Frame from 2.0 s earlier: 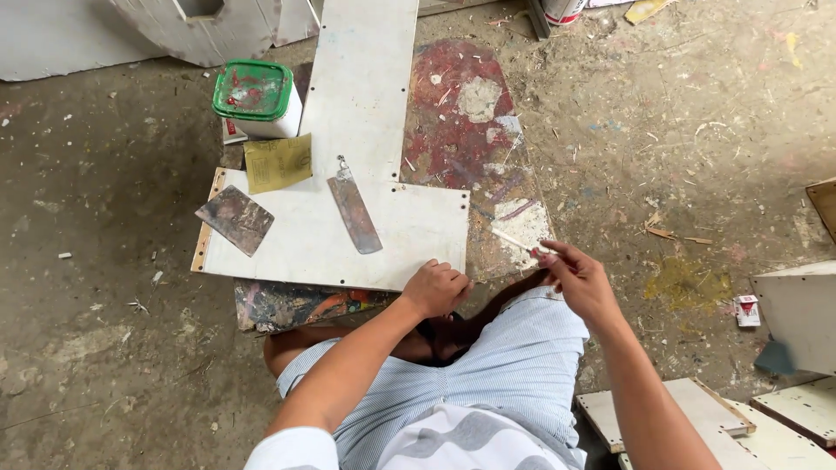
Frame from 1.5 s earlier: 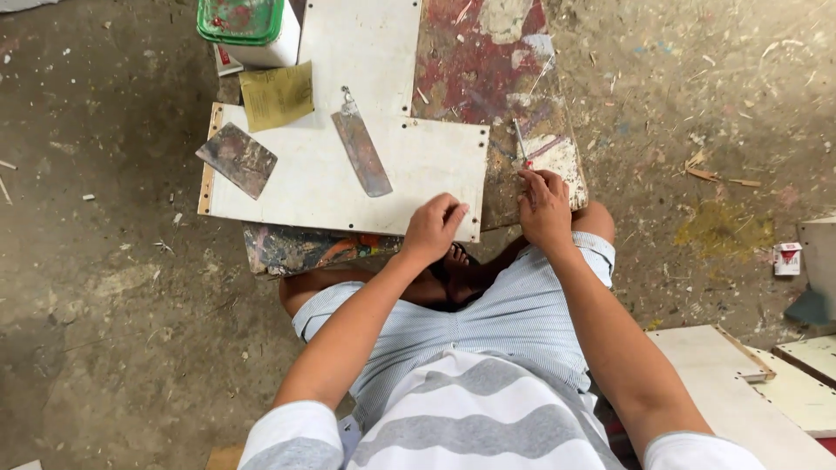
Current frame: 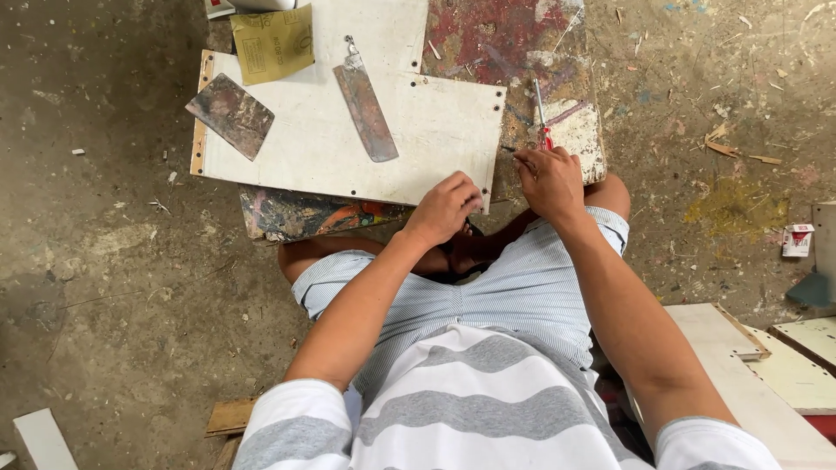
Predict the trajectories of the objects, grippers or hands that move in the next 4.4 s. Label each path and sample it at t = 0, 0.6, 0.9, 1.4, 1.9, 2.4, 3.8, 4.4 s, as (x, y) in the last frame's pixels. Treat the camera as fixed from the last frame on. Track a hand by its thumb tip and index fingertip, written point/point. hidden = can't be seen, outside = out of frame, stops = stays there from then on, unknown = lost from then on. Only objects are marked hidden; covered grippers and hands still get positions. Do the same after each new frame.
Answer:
rectangular metal scraper plate: (230, 115) (230, 115) (230, 115) (230, 115) (239, 111) (235, 82) (220, 88) (219, 84)
left hand: (481, 201)/(477, 202) (393, 228)/(381, 240) (309, 156)/(292, 136) (307, 162)/(257, 133) (274, 121)/(195, 95) (258, 115)/(210, 80) (215, 110)/(195, 107) (237, 96)/(197, 100)
right hand: (518, 166)/(516, 156) (481, 226)/(490, 232) (483, 238)/(492, 252) (483, 235)/(483, 193) (481, 270)/(470, 242) (497, 252)/(503, 261) (525, 216)/(519, 234) (511, 231)/(508, 237)

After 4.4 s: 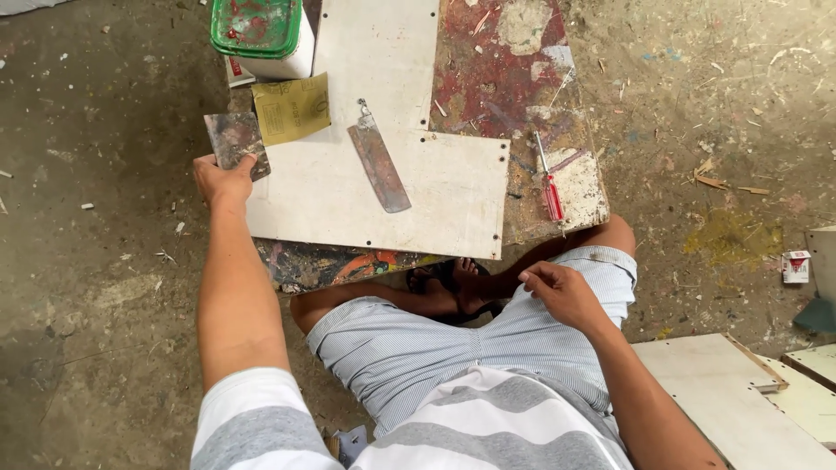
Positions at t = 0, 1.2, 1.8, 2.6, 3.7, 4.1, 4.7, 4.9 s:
rectangular metal scraper plate: (236, 145) (571, 255) (506, 239) (525, 218) (529, 277) (538, 267) (543, 260) (532, 254)
left hand: (252, 155)/(214, 160) (474, 280)/(470, 267) (477, 267)/(480, 197) stops
right hand: (522, 275)/(519, 281) (556, 225)/(564, 206) (506, 251)/(504, 236) (496, 239)/(497, 245) (497, 254)/(510, 242) (546, 254)/(543, 219) (552, 259)/(538, 261) (527, 257)/(525, 255)

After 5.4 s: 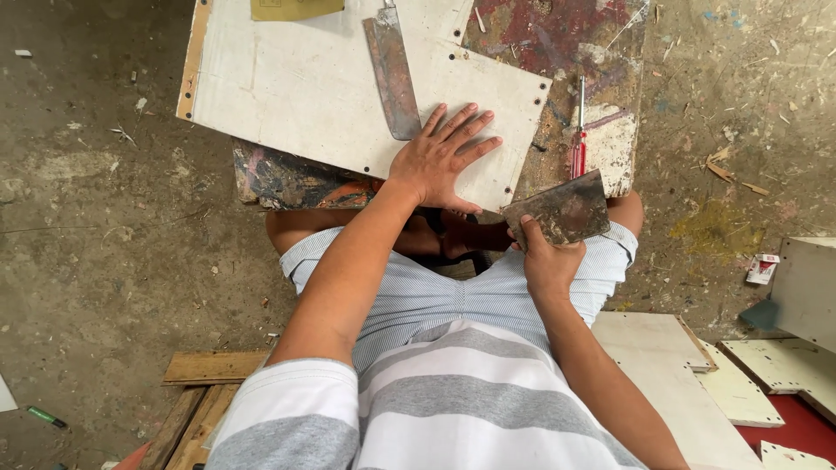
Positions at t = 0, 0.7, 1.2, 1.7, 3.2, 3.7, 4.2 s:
rectangular metal scraper plate: (556, 211) (550, 185) (533, 178) (557, 204) (558, 152) (552, 173) (540, 167)
right hand: (522, 219)/(532, 218) (523, 206)/(530, 208) (514, 206)/(519, 215) (519, 217)/(505, 235) (531, 188)/(544, 209) (521, 199)/(532, 243) (518, 196)/(525, 204)

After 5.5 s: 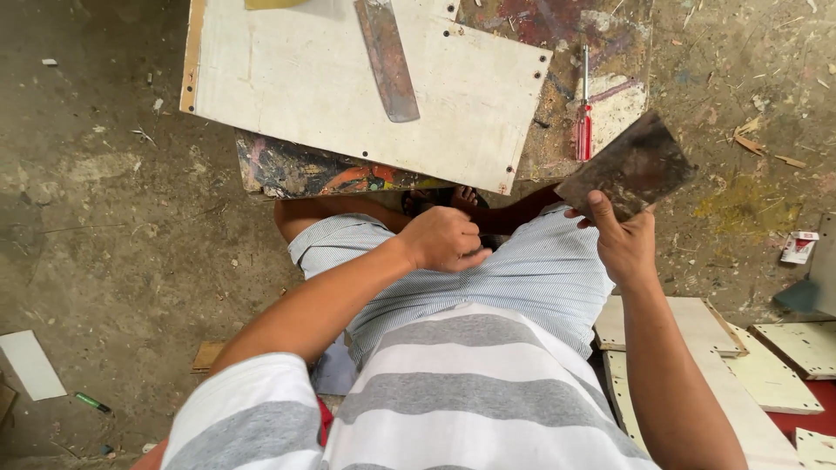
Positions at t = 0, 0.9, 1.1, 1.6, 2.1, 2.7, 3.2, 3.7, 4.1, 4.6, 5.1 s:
rectangular metal scraper plate: (627, 170) (538, 144) (533, 144) (490, 138) (472, 154) (602, 159) (592, 225) (564, 219) (561, 221) (538, 238) (573, 176)
left hand: (489, 257)/(461, 252) (511, 167)/(504, 166) (510, 167)/(504, 167) (491, 162)/(484, 172) (474, 178)/(466, 191) (469, 202)/(484, 172) (497, 192)/(506, 154) (497, 198)/(511, 137) (496, 199)/(510, 135) (496, 200)/(511, 135) (535, 159)/(527, 155)
right hand: (591, 186)/(585, 198) (523, 180)/(535, 174) (524, 177)/(537, 171) (506, 178)/(515, 162) (499, 196)/(501, 160) (597, 159)/(600, 131) (585, 201)/(592, 193) (534, 196)/(564, 162) (533, 195)/(550, 186) (529, 213)/(536, 214) (570, 180)/(576, 171)

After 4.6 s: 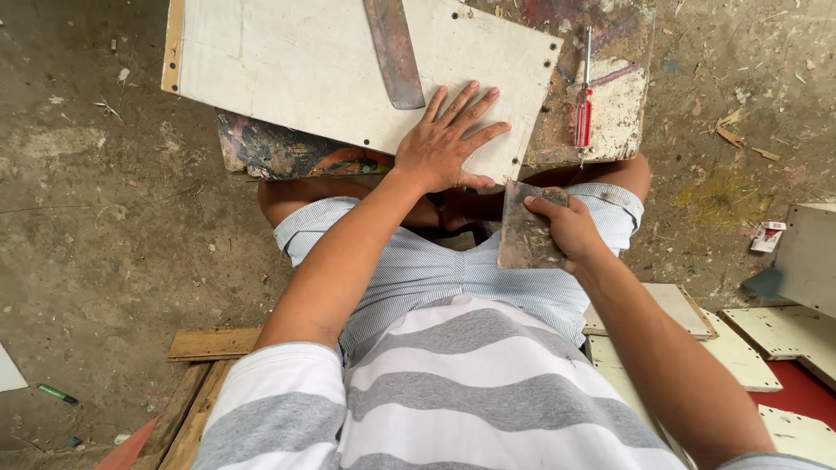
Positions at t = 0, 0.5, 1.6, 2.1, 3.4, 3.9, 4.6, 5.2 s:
rectangular metal scraper plate: (534, 227) (573, 165) (570, 156) (563, 153) (544, 147) (497, 156) (487, 147) (470, 158)
left hand: (493, 187)/(510, 120) (535, 146)/(526, 142) (532, 163)/(539, 158) (535, 163)/(532, 163) (469, 195)/(484, 98) (473, 195)/(484, 99) (443, 194)/(481, 102) (441, 185)/(475, 101)
right hand: (527, 201)/(533, 202) (570, 168)/(577, 159) (533, 175)/(539, 184) (538, 176)/(539, 188) (514, 176)/(516, 188) (502, 178)/(504, 171) (508, 166)/(508, 162) (496, 166)/(491, 159)

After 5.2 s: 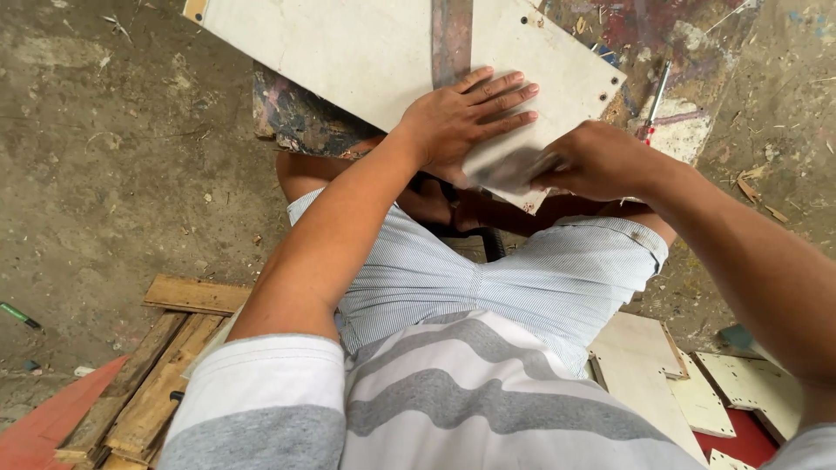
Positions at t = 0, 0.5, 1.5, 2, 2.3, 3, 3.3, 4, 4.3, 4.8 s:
rectangular metal scraper plate: (513, 171) (547, 161) (527, 198) (542, 170) (508, 193) (733, 195) (664, 208) (618, 187) (608, 179) (605, 172)
left hand: (477, 192)/(534, 113) (470, 193)/(537, 114) (472, 198)/(535, 114) (471, 196)/(536, 115) (481, 196)/(538, 113) (470, 191)/(538, 113) (486, 192)/(550, 109) stops
right hand: (540, 185)/(534, 176) (554, 194)/(567, 191) (553, 204)/(541, 195) (553, 199)/(551, 165) (540, 195)/(531, 181) (671, 225)/(671, 209) (605, 228)/(623, 221) (576, 203)/(559, 226) (568, 199)/(562, 229) (569, 202)/(574, 202)

